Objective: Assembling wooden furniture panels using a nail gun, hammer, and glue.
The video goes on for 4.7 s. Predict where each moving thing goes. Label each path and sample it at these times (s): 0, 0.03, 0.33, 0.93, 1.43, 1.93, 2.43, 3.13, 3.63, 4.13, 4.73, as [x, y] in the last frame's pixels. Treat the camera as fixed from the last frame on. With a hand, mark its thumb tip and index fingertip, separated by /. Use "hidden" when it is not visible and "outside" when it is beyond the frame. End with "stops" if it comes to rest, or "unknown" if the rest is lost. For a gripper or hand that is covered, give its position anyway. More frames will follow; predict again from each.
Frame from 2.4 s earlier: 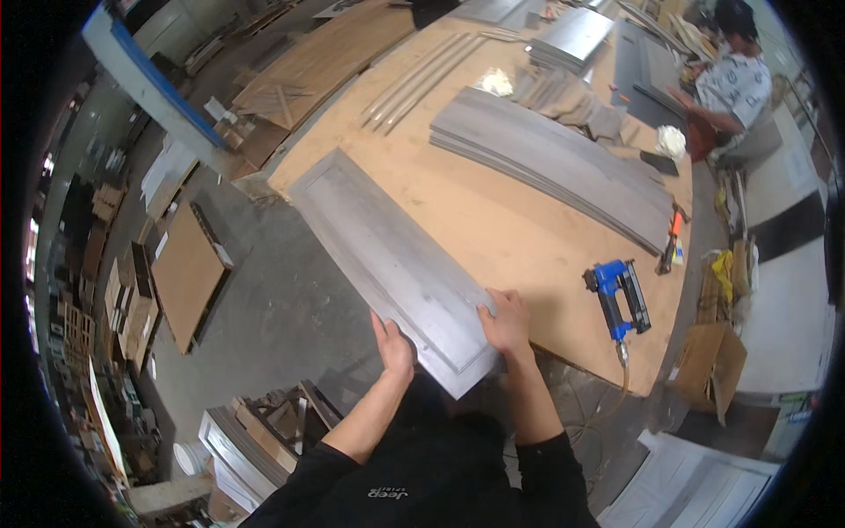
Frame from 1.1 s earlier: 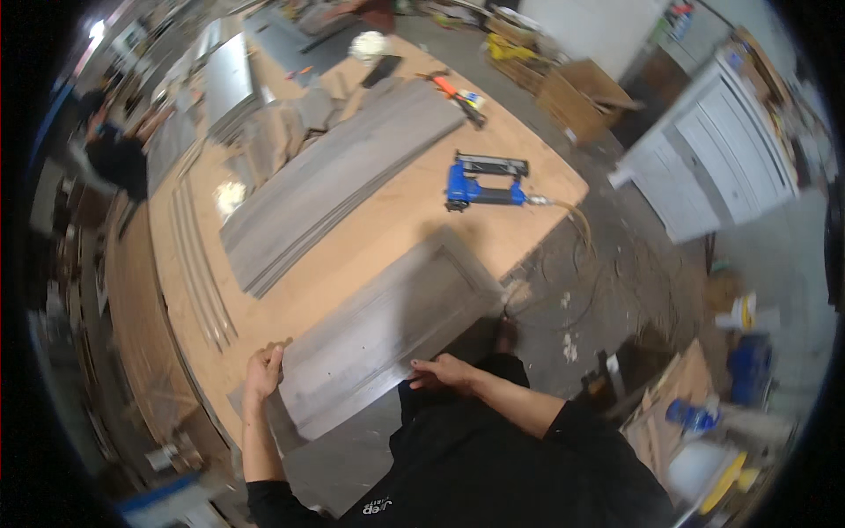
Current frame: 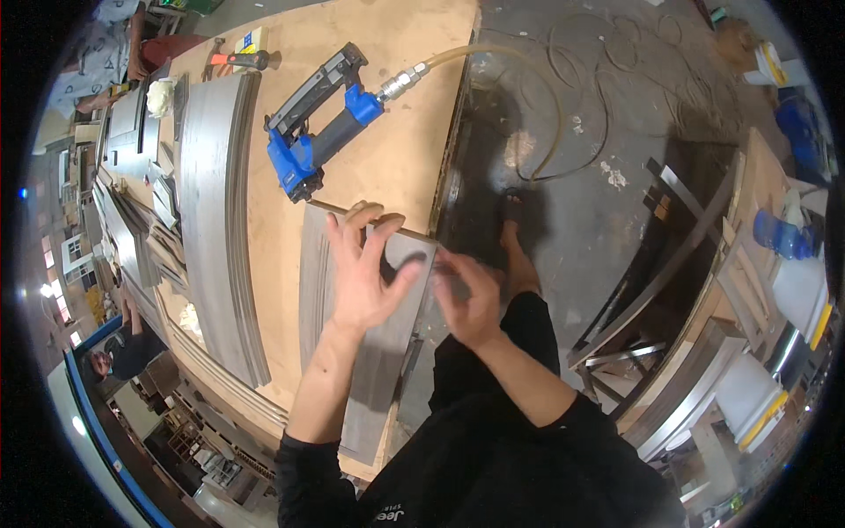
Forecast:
grey wood-grain cabinet door panel: [367, 350] [369, 348] [363, 335] [358, 331] [354, 332] [373, 355] [382, 356] [383, 353] [372, 363] [331, 357] [336, 360]
blue pneumatic nail gun: [317, 125] [317, 125] [317, 125] [317, 125] [319, 152] [514, 276] [474, 285] [476, 285] [520, 282] [598, 168] [535, 51]
left hand: [410, 253]/[399, 223] [418, 258]/[402, 222] [430, 268]/[410, 226] [430, 263]/[411, 229] [431, 261]/[408, 217] [420, 256]/[405, 224] [410, 255]/[400, 225] [413, 259]/[402, 225] [419, 256]/[402, 225] [436, 228]/[400, 208] [349, 208]/[318, 226]
right hand: [426, 277]/[443, 242] [433, 272]/[447, 239] [444, 246]/[441, 234] [338, 111]/[303, 99] [340, 194]/[277, 135] [498, 306]/[514, 232] [479, 314]/[476, 246] [481, 316]/[475, 250] [521, 321]/[521, 246] [600, 213]/[589, 109] [550, 59]/[487, 25]

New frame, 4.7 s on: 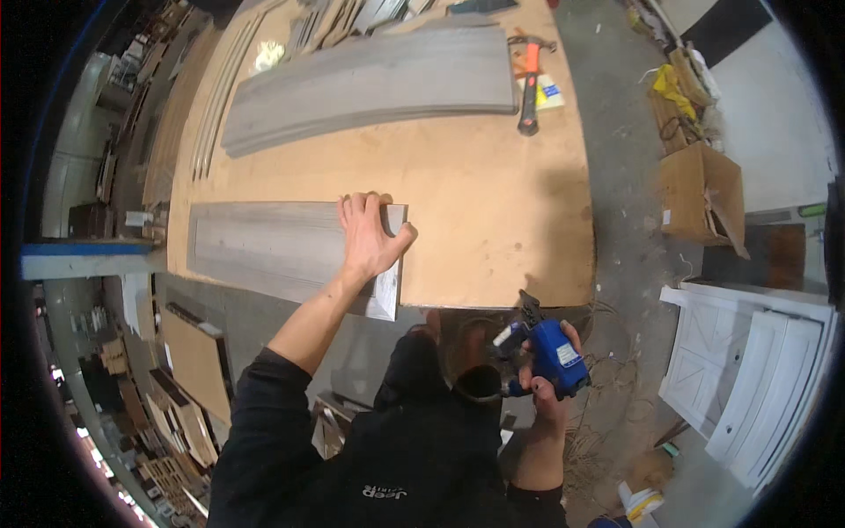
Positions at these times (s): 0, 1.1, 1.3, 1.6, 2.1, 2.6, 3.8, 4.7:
grey wood-grain cabinet door panel: [284, 251] [308, 270] [306, 270] [284, 277] [288, 281] [304, 272] [260, 223] [299, 237]
blue pneumatic nail gun: [548, 354] [443, 344] [445, 342] [511, 353] [523, 182] [525, 171] stops
left hand: [407, 229]/[387, 203] [386, 320]/[378, 285] [385, 319]/[380, 283] [394, 311]/[385, 278] [281, 312]/[254, 300] [313, 312]/[307, 310] [162, 234]/[185, 231] [220, 279]/[212, 258]
right hand: [531, 379]/[563, 320] [443, 369]/[441, 319] [445, 362]/[446, 312] [496, 378]/[516, 315] [490, 205]/[496, 159] [456, 274]/[471, 250] [533, 220]/[532, 202] [467, 291]/[474, 264]

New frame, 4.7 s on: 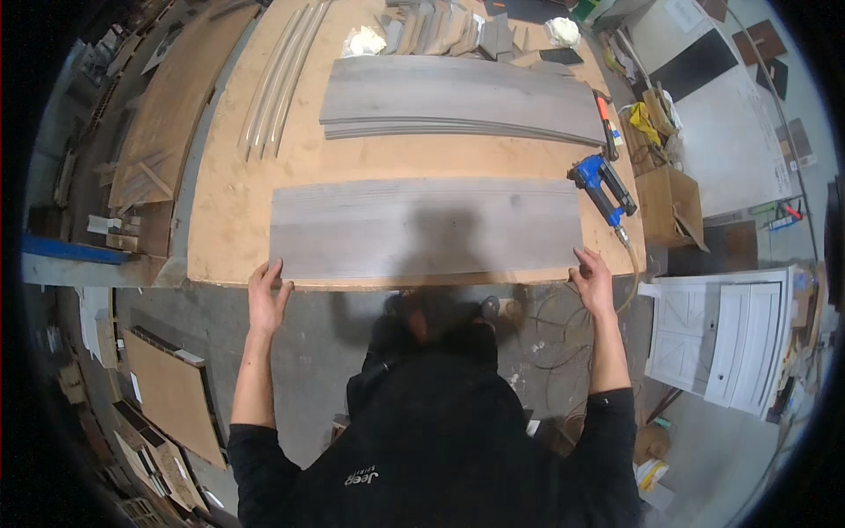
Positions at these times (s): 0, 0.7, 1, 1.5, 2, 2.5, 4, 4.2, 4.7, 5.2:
grey wood-grain cabinet door panel: [429, 228] [435, 227] [438, 230] [430, 231] [425, 236] [424, 231] [415, 228] [419, 232] [446, 229] [454, 228]
left hand: [287, 283]/[278, 257] [285, 277]/[280, 257] [273, 259]/[267, 248] [270, 240]/[265, 246] [277, 206]/[277, 196] [274, 214]/[274, 207] [286, 279]/[278, 257] [279, 284]/[273, 262] [468, 286]/[479, 253] [527, 278]/[544, 250]
right hand: [574, 270]/[577, 249] [576, 270]/[583, 250] [575, 252]/[581, 237] [580, 239]/[580, 241] [577, 195]/[581, 188] [573, 201]/[571, 196] [592, 270]/[593, 248] [588, 272]/[587, 247] [593, 209]/[598, 188] [582, 196]/[588, 177]

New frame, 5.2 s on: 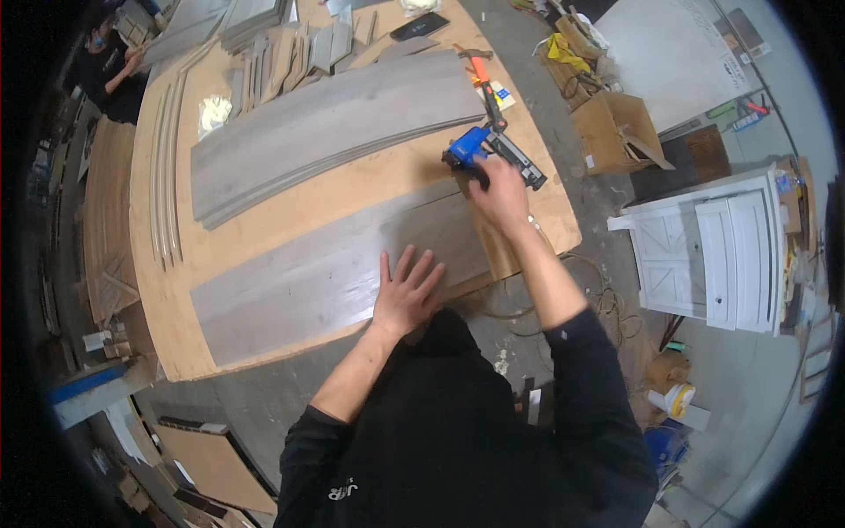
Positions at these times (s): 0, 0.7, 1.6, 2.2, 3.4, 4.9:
blue pneumatic nail gun: [488, 156] [492, 161] [492, 161] [492, 161] [495, 155] [523, 276]
left hand: [437, 296]/[442, 264] [222, 336]/[214, 330] [225, 342]/[225, 344] [213, 342]/[215, 350] [434, 290]/[440, 265] [441, 289]/[445, 262]
right hand: [476, 185]/[478, 159] [493, 244]/[495, 243] [507, 234]/[509, 238] [490, 250]/[490, 251] [474, 180]/[477, 145] [514, 284]/[508, 248]

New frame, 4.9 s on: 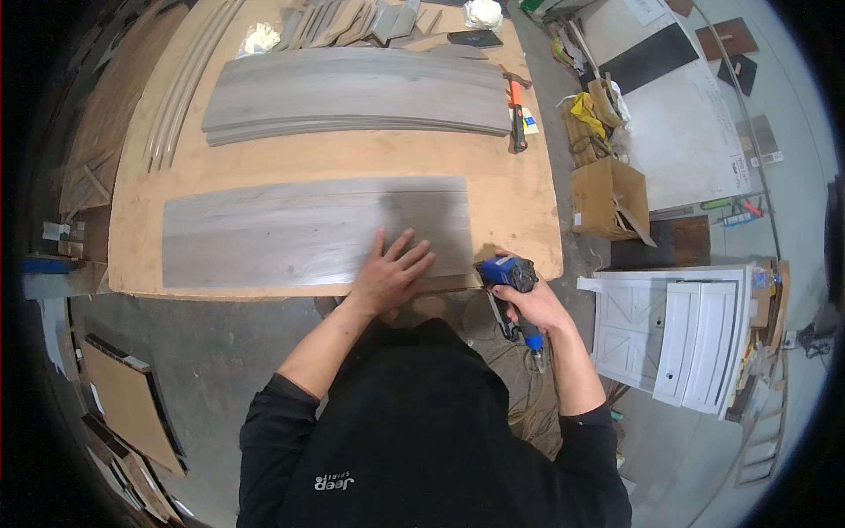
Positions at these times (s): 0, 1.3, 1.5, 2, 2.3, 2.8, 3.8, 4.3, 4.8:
grey wood-grain cabinet door panel: [317, 234] [315, 232] [311, 234] [311, 233] [309, 234] [308, 234] [233, 233] [206, 241] [204, 240]
blue pneumatic nail gun: [507, 284] [502, 204] [496, 191] [495, 183] [485, 175] [512, 217] [168, 289] [158, 290] [159, 288]
left hand: [417, 281]/[430, 255] [418, 282]/[431, 255] [419, 280]/[431, 253] [419, 281]/[430, 255] [419, 282]/[429, 255] [416, 284]/[427, 256] [191, 292]/[183, 272] [186, 291]/[182, 278] [184, 290]/[182, 278]
right hand: [495, 290]/[496, 257] [492, 205]/[488, 186] [486, 190]/[484, 186] [483, 185]/[484, 187] [477, 182]/[479, 182] [503, 220]/[502, 191] [184, 308]/[181, 266] [172, 305]/[169, 272] [172, 302]/[170, 270]

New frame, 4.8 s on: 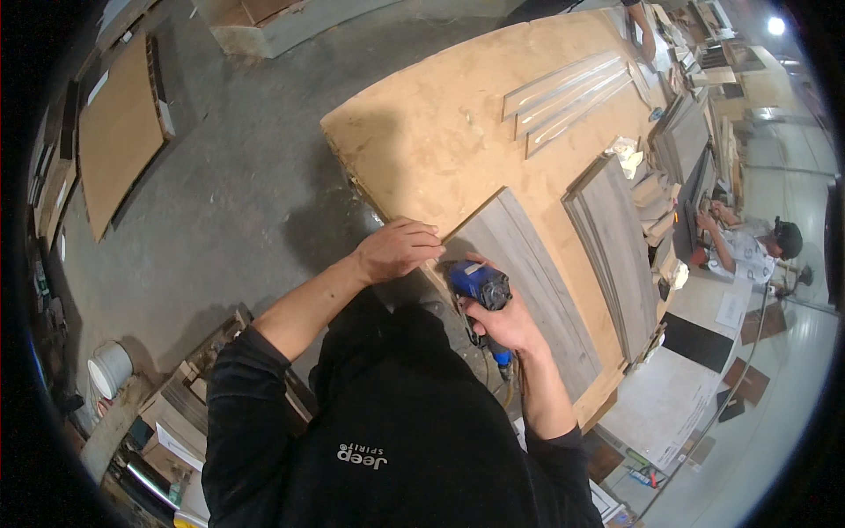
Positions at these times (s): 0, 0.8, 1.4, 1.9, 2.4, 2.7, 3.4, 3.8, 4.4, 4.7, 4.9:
grey wood-grain cabinet door panel: [528, 290] [527, 289] [528, 282] [524, 298] [524, 291] [524, 292] [531, 301] [533, 310] [541, 305] stops
blue pneumatic nail gun: [478, 290] [482, 270] [539, 311] [537, 233] [536, 215] [534, 216] [544, 218] [545, 233] [510, 318] [500, 272] [498, 257]
left hand: [426, 258]/[441, 251] [427, 263]/[436, 255] [475, 218]/[471, 210] [488, 206]/[480, 203] [490, 206]/[480, 203] [489, 207]/[480, 204] [489, 205]/[478, 202] [480, 208]/[470, 203] [421, 265]/[446, 246] [425, 266]/[442, 251] [431, 267]/[444, 253]
right hand: [464, 304]/[468, 258] [468, 283]/[470, 242] [527, 316]/[541, 275] [528, 239]/[528, 228] [525, 216]/[523, 209] [525, 219]/[523, 212] [533, 218]/[531, 219] [533, 234]/[536, 207] [494, 326]/[506, 289] [486, 277]/[494, 246] [483, 258]/[484, 251]

